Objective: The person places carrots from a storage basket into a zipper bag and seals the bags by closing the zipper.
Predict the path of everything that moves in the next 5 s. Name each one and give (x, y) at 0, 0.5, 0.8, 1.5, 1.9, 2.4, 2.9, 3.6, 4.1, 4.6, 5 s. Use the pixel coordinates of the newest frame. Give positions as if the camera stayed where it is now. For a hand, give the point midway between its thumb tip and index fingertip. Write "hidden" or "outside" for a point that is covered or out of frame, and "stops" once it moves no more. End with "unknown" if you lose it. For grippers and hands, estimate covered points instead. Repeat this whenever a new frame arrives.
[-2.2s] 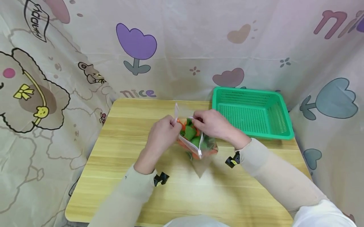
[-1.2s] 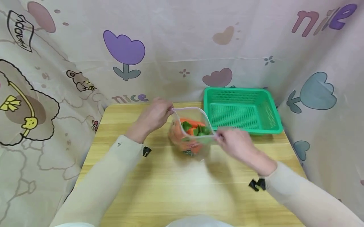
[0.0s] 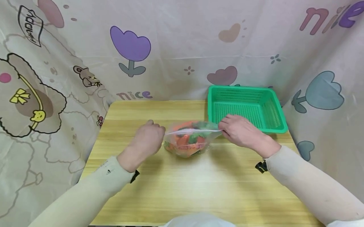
right hand: (219, 130) (215, 124) (221, 122) (218, 124) (216, 131) (217, 126) (216, 130) (222, 128) stops

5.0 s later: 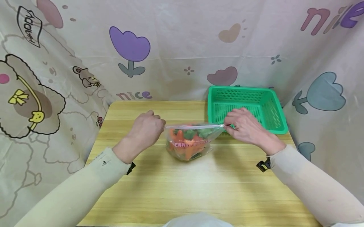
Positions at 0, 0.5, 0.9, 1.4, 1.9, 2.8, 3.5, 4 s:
clear zipper bag of carrots: (189, 141) (190, 141) (189, 139) (188, 139) (188, 138) (187, 137) (187, 137) (188, 130)
left hand: (156, 130) (153, 129) (154, 127) (152, 123) (151, 123) (151, 123) (153, 126) (155, 120)

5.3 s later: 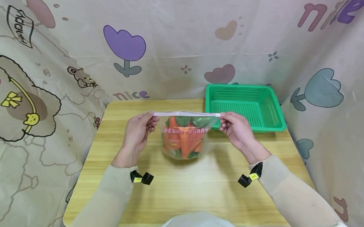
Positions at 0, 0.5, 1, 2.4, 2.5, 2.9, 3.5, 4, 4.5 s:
clear zipper bag of carrots: (184, 136) (182, 125) (183, 124) (184, 124) stops
left hand: (150, 114) (148, 124) (147, 125) (209, 129) (209, 129) (209, 129) (203, 126) stops
right hand: (218, 116) (211, 132) (210, 131) (210, 129) (210, 129) (211, 129) (209, 126) stops

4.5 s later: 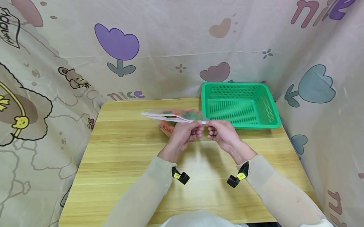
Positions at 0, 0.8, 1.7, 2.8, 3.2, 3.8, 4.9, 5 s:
clear zipper bag of carrots: (179, 120) (181, 121) (182, 122) (184, 125) (184, 126) (184, 126) (174, 145) (173, 143)
left hand: (198, 124) (189, 121) (181, 119) (163, 119) (158, 119) (148, 119) (140, 124) (146, 127)
right hand: (204, 124) (206, 122) (208, 118) (210, 116) (213, 115) (215, 114) (202, 118) (201, 116)

